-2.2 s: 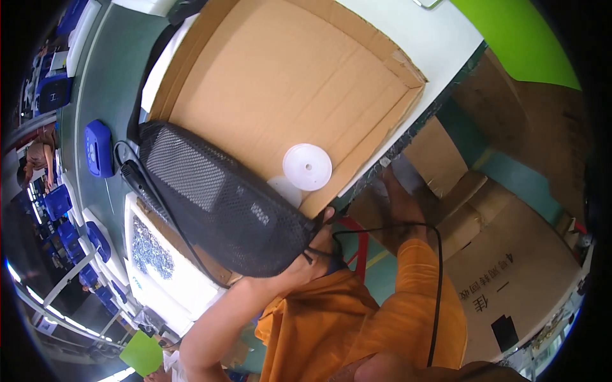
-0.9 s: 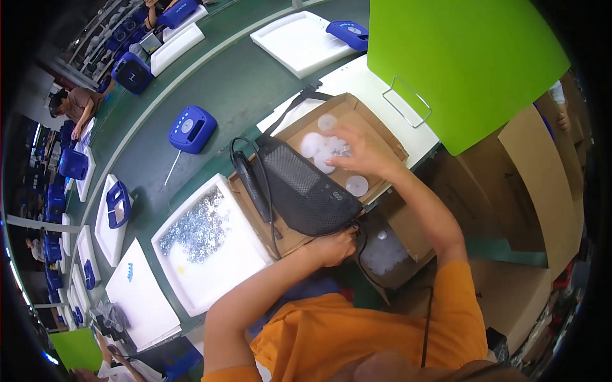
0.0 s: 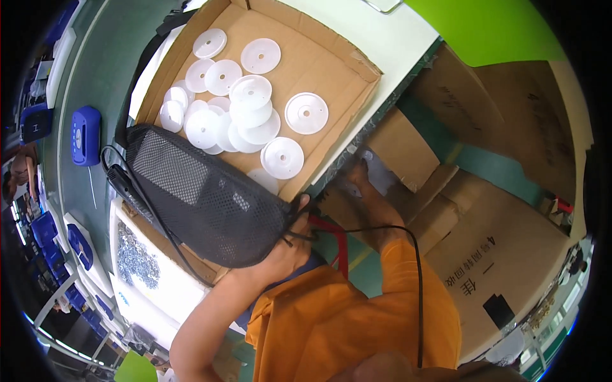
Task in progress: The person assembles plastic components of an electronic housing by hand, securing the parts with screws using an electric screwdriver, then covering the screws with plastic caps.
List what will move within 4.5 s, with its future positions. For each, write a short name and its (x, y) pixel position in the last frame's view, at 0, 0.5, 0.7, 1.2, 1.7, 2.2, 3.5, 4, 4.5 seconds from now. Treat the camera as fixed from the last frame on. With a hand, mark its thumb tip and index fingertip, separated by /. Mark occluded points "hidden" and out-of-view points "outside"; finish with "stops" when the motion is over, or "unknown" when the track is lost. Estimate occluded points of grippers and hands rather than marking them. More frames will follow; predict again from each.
left hand: (293, 242)/(288, 225) (287, 241)/(281, 233) (288, 236)/(285, 234) (278, 250)/(291, 236) (287, 239)/(287, 225) (287, 237)/(283, 232) (307, 223)/(303, 208) (306, 240)/(305, 217) (299, 244)/(296, 223)
right hand: (332, 174)/(348, 154) (332, 183)/(340, 167) (339, 178)/(344, 161) (345, 181)/(352, 169) (347, 190)/(351, 183) (346, 190)/(348, 176) (272, 101)/(238, 52) (402, 142)/(399, 152) (342, 189)/(346, 171)

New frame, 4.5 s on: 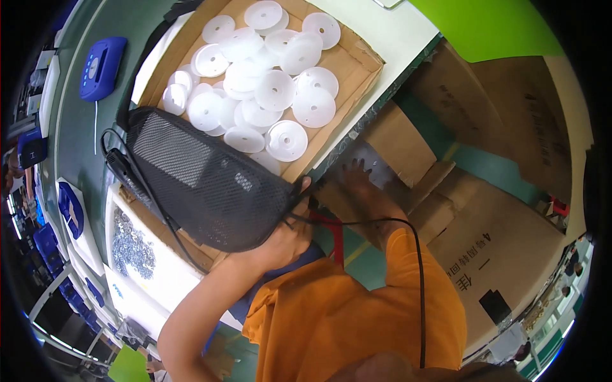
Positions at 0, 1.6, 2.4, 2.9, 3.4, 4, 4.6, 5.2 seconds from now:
handful of white plastic discs: hidden hidden hidden (367, 182) (380, 174) (301, 48) (262, 53) (262, 53)
left hand: (297, 234)/(295, 213) (279, 224)/(276, 216) (276, 217)/(272, 211) (293, 219)/(287, 212) (309, 220)/(304, 203) (313, 210)/(307, 196) (314, 214)/(312, 198) (305, 230)/(303, 212)
right hand: (340, 183)/(344, 166) (354, 193)/(357, 181) (351, 192)/(350, 180) (354, 181)/(354, 175) (374, 177)/(369, 160) (279, 58)/(276, 27) (276, 13)/outside (349, 180)/(355, 173)

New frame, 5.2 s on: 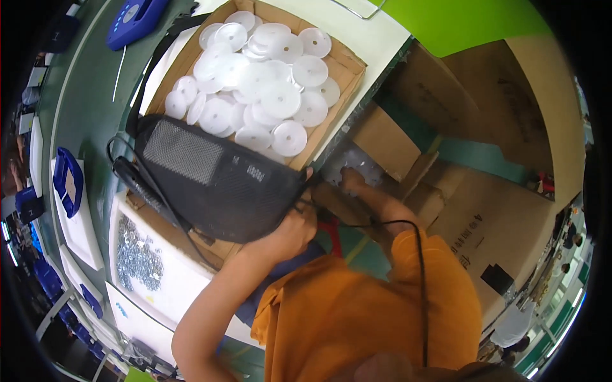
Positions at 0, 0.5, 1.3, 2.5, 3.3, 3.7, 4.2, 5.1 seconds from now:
handful of white plastic discs: hidden hidden hidden hidden (353, 188) (354, 175) (361, 148) (217, 90)
left hand: (302, 228)/(299, 212) (283, 228)/(280, 218) (290, 227)/(289, 214) (295, 215)/(288, 210) (291, 213)/(280, 211) (305, 213)/(300, 200) (316, 203)/(313, 193) (127, 259)/(129, 251)
right hand: (335, 183)/(340, 176) (344, 188)/(345, 165) (347, 192)/(345, 185) (344, 185)/(344, 185) (346, 189)/(340, 175) (349, 178)/(348, 164) (342, 160)/(332, 126) (275, 49)/(263, 7)

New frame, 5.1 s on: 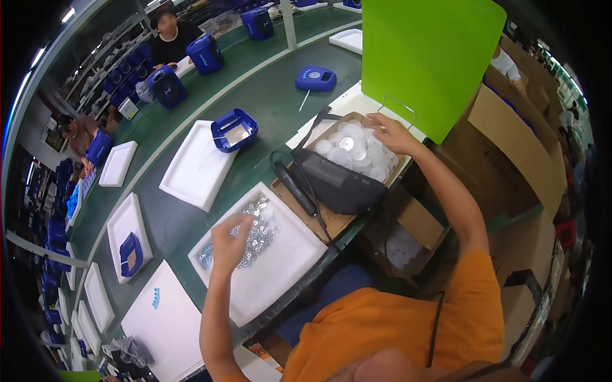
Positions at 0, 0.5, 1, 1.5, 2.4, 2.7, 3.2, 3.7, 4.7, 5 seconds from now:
blue plastic housing panel: (234, 130) (234, 130) (241, 119) (205, 206) (226, 254) (254, 268) (241, 289) (260, 262) stops
left hand: (250, 220)/(251, 219) (228, 154)/(230, 137) (227, 141)/(225, 134) (182, 239)/(183, 229) (201, 289)/(200, 280) (222, 296)/(226, 289) (211, 300)/(222, 295) (206, 279)/(204, 276) (217, 257)/(220, 252) (208, 270)/(209, 262)
right hand: (372, 139)/(367, 118) (431, 248)/(432, 252) (378, 281)/(381, 295) (429, 229)/(427, 206) (412, 266)/(411, 242) (430, 201)/(419, 191) (266, 268)/(259, 250) (279, 242)/(285, 240) (348, 156)/(357, 154) (353, 156)/(361, 155)

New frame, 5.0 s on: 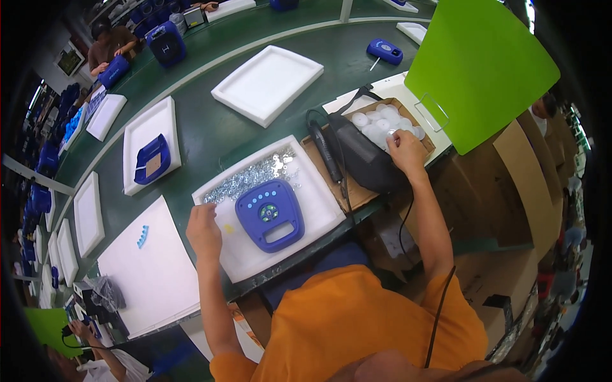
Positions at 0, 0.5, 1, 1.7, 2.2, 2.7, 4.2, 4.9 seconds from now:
translucent white plastic disc: hidden (399, 129) (298, 196) (269, 212) stops
small metal fastener: hidden hidden hidden hidden hidden hidden (291, 210) (271, 214)
left hand: (210, 213)/(214, 205) (213, 232)/(214, 228) (236, 232)/(235, 227) (251, 220)/(250, 215) (258, 218)/(258, 215) (261, 233)/(263, 229) (267, 219)/(271, 212) (273, 230)/(267, 219)
right hand: (387, 139)/(393, 141) (393, 127)/(396, 129) (304, 188)/(307, 184) (276, 207)/(278, 202) (300, 199)/(301, 196) (293, 180)/(293, 177) (293, 210)/(292, 205) (289, 233)/(280, 221)

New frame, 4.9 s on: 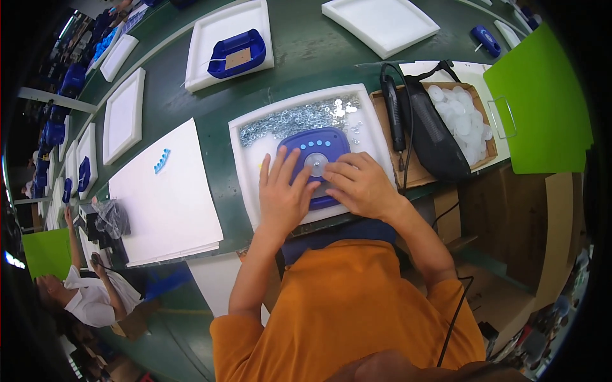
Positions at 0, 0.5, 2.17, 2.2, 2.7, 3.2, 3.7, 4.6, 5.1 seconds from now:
black electric screwdriver: (394, 113) (394, 113) (394, 113) (394, 113) (394, 113) (394, 113) (396, 108) (359, 140) (332, 144)
right hand: (332, 192)/(326, 176) (325, 207)/(327, 184) (322, 208)/(334, 196) (322, 208)/(334, 195) (323, 206)/(334, 195) (324, 202)/(332, 191) (389, 117)/(404, 108) (334, 134)/(348, 115) (304, 155)/(313, 135)

